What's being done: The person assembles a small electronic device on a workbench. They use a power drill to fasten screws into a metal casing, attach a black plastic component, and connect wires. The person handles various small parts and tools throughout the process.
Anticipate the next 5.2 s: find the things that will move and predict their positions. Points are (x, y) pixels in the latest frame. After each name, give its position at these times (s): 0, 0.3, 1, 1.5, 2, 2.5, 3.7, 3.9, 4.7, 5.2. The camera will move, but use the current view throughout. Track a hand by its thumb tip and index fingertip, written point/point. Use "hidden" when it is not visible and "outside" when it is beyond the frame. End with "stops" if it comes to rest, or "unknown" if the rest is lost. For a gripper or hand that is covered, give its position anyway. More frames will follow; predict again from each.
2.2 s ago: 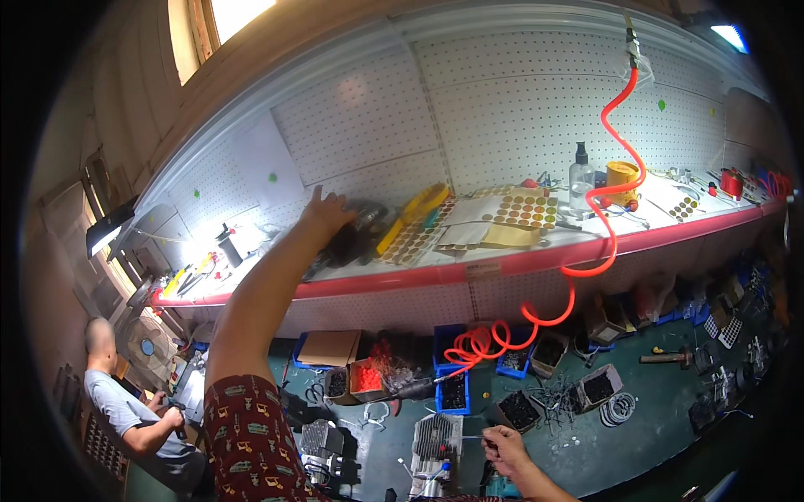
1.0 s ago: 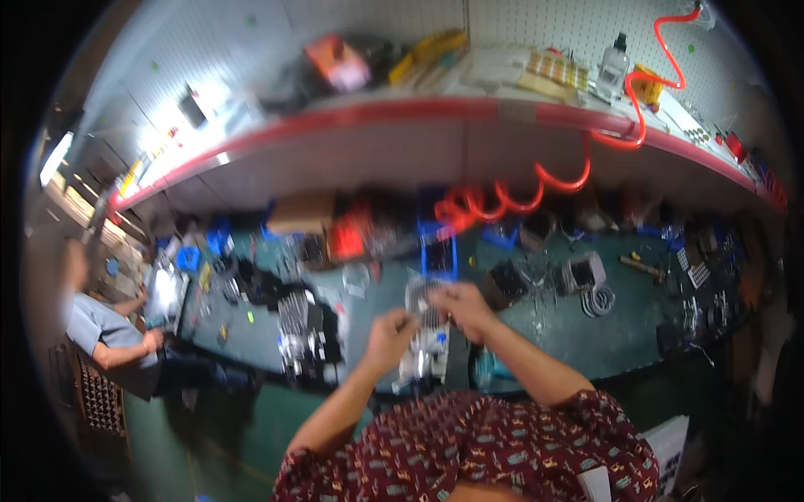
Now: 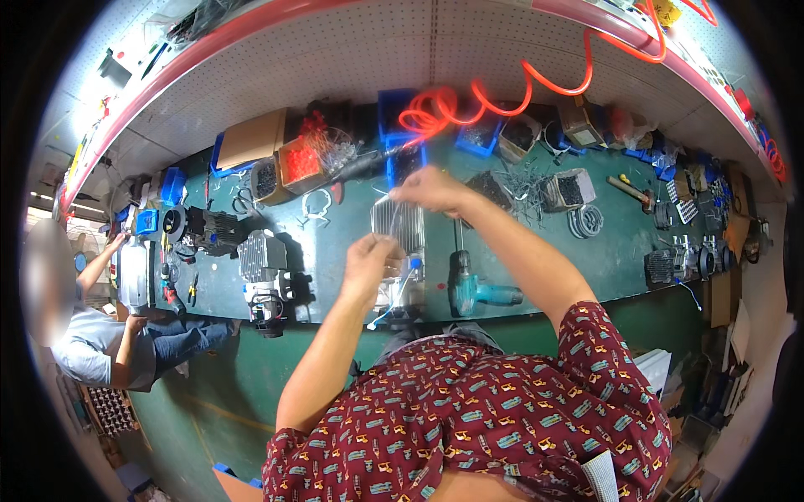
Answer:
left hand: (391, 241)/(393, 246) (394, 253)/(396, 258) (398, 253)/(394, 227) (399, 255)/(397, 226) (402, 256)/(394, 227) (401, 257)/(393, 228) (401, 248)/(397, 240) (402, 253)/(397, 234) (405, 247)/(392, 237) (403, 252)/(395, 251)
right hand: (389, 195)/(402, 203) (407, 203)/(415, 196) (403, 210)/(411, 196) (433, 172)/(433, 180) (426, 175)/(424, 169) (405, 172)/(406, 170) (399, 216)/(394, 213) stops

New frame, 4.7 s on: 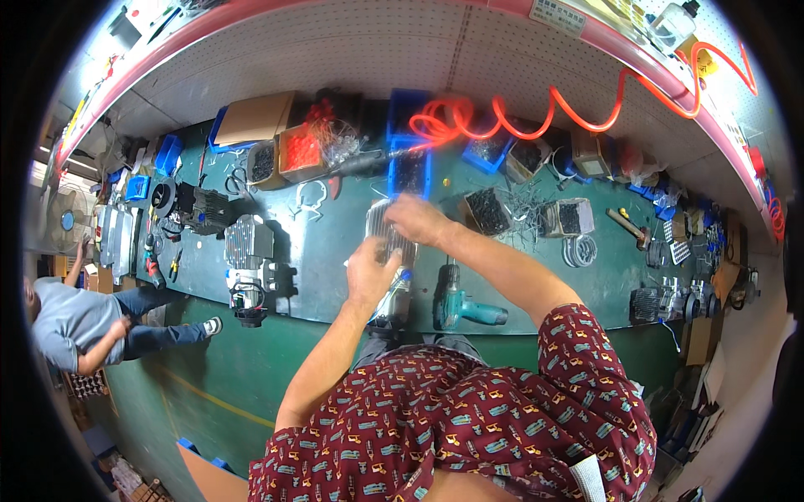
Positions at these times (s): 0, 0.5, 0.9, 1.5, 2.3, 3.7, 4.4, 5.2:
left hand: (397, 256)/(386, 243) (395, 260)/(386, 258) (396, 263)/(386, 260) (374, 268)/(385, 260) (369, 264)/(379, 246) (379, 280)/(362, 237) (356, 275)/(337, 243) (381, 283)/(357, 250)
right hand: (397, 226)/(390, 222) (397, 226)/(390, 223) (396, 226)/(390, 222) (403, 238)/(403, 228) (394, 263)/(410, 257) (392, 261)/(417, 239) (523, 313)/(519, 311) (546, 311)/(543, 310)

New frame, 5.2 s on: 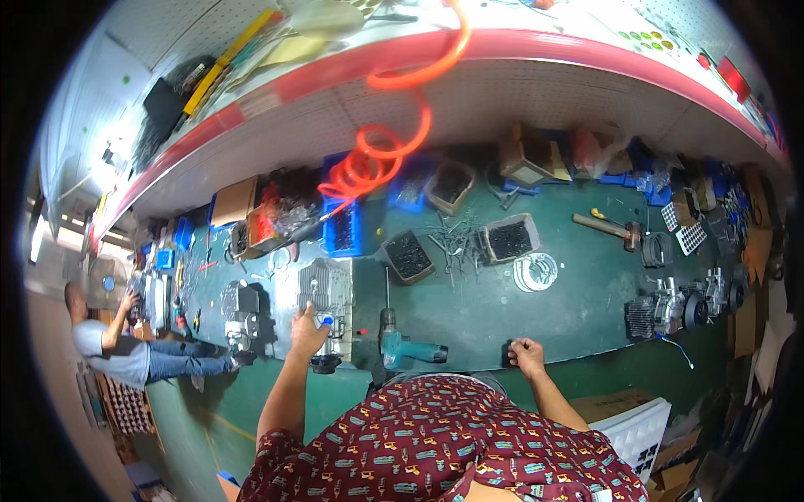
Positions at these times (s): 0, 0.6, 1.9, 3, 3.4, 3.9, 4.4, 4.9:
silver finned metal motor casing: (327, 305) (313, 314) (358, 380) stops
left hand: (328, 328)/(307, 303) (313, 317)/(309, 302) (503, 406)/(512, 390) (580, 337)/(579, 331) (590, 348)/(587, 344) (614, 357)/(604, 366) (597, 382)/(593, 376) (575, 381)/(576, 373)
right hand: (514, 342)/(512, 341) (484, 346)/(484, 344) (521, 458)/(521, 457) (607, 430)/(606, 431) (610, 452)/(611, 454) (630, 438)/(630, 435) (635, 425)/(626, 430) (647, 442)/(644, 440)

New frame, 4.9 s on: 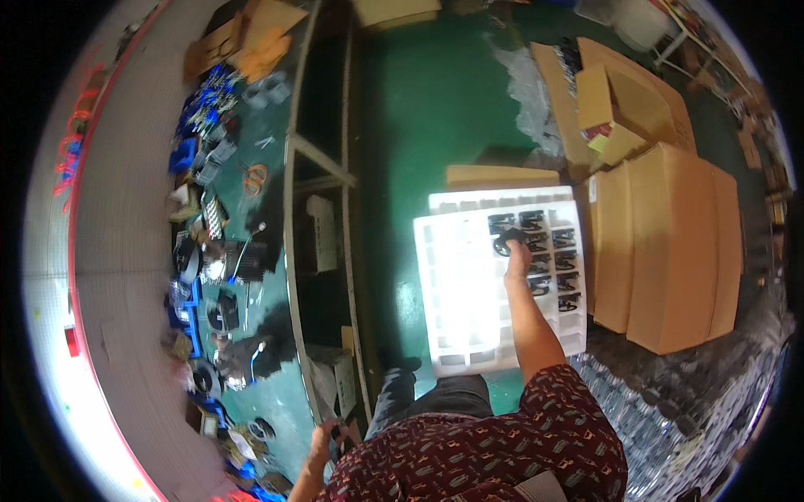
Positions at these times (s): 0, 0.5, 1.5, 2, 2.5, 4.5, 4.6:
black plastic control box with cable: (509, 241) (318, 390) outside outside outside outside outside
left hand: (342, 427)/(338, 419) (339, 381)/(318, 350) outside outside outside outside outside
right hand: (507, 240)/(505, 242) (349, 405)/(340, 387) outside outside outside outside outside

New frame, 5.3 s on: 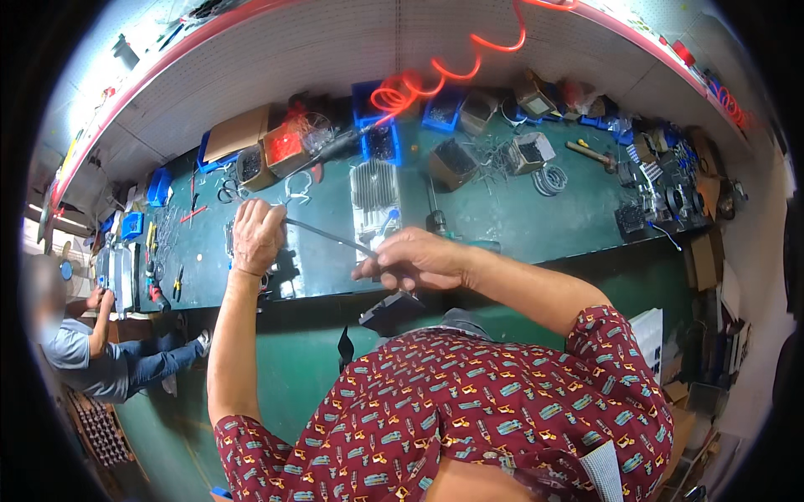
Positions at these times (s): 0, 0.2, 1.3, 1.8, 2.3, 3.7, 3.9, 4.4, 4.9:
black plastic control box with cable: (392, 311) (391, 318) (369, 310) (358, 308) (354, 301) (376, 278) (365, 287) (387, 279) (415, 263)
left hand: (278, 218)/(281, 213) (279, 217)/(281, 209) (378, 330)/(370, 293) (366, 327)/(354, 296) (361, 316)/(347, 286) (380, 299)/(367, 260) (370, 305)/(362, 264) (415, 242)/(416, 231) (410, 202)/(412, 198)
right hand: (379, 256)/(372, 270) (366, 259)/(367, 272) (390, 300)/(393, 290) (373, 290)/(372, 281) (360, 265)/(364, 267) (369, 262)/(375, 269) (376, 295)/(381, 290) (389, 304)/(395, 291) (420, 271)/(417, 261)

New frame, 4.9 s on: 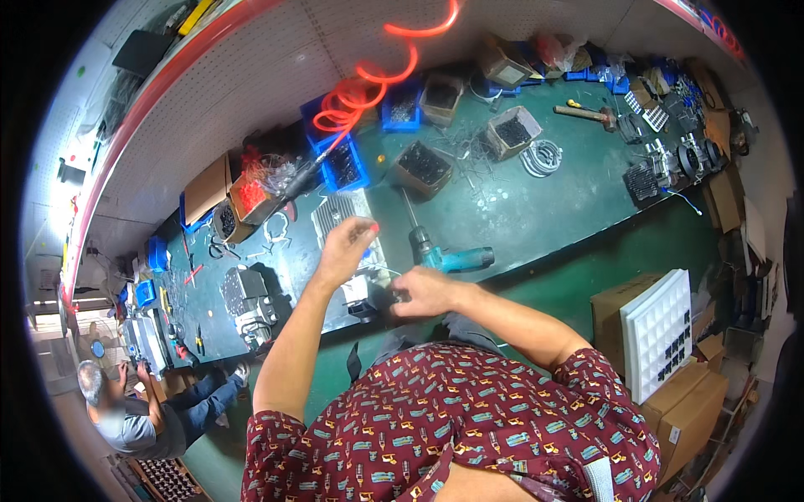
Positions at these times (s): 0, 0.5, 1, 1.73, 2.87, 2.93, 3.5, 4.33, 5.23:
black plastic control box with cable: (392, 300) (397, 311) (405, 265) (398, 264) (401, 270) (405, 268) (405, 269) (405, 277) (376, 304)
small red plug: (374, 227) (355, 251) (377, 254) (379, 252) (386, 268) (389, 268) hidden hidden hidden
left hand: (372, 235)/(374, 228) (352, 257)/(356, 250) (373, 262)/(379, 257) (372, 261)/(379, 255) (345, 272)/(346, 285) (347, 269)/(348, 281) (335, 273)/(335, 267) (382, 291)/(380, 282) (369, 313)/(371, 310)
right hand: (397, 309)/(395, 295) (397, 301)/(394, 293) (412, 244)/(402, 250) (398, 241)/(389, 249) (395, 255)/(396, 264) (397, 254)/(398, 264) (387, 250)/(397, 258) (391, 256)/(391, 268) (373, 283)/(383, 285)

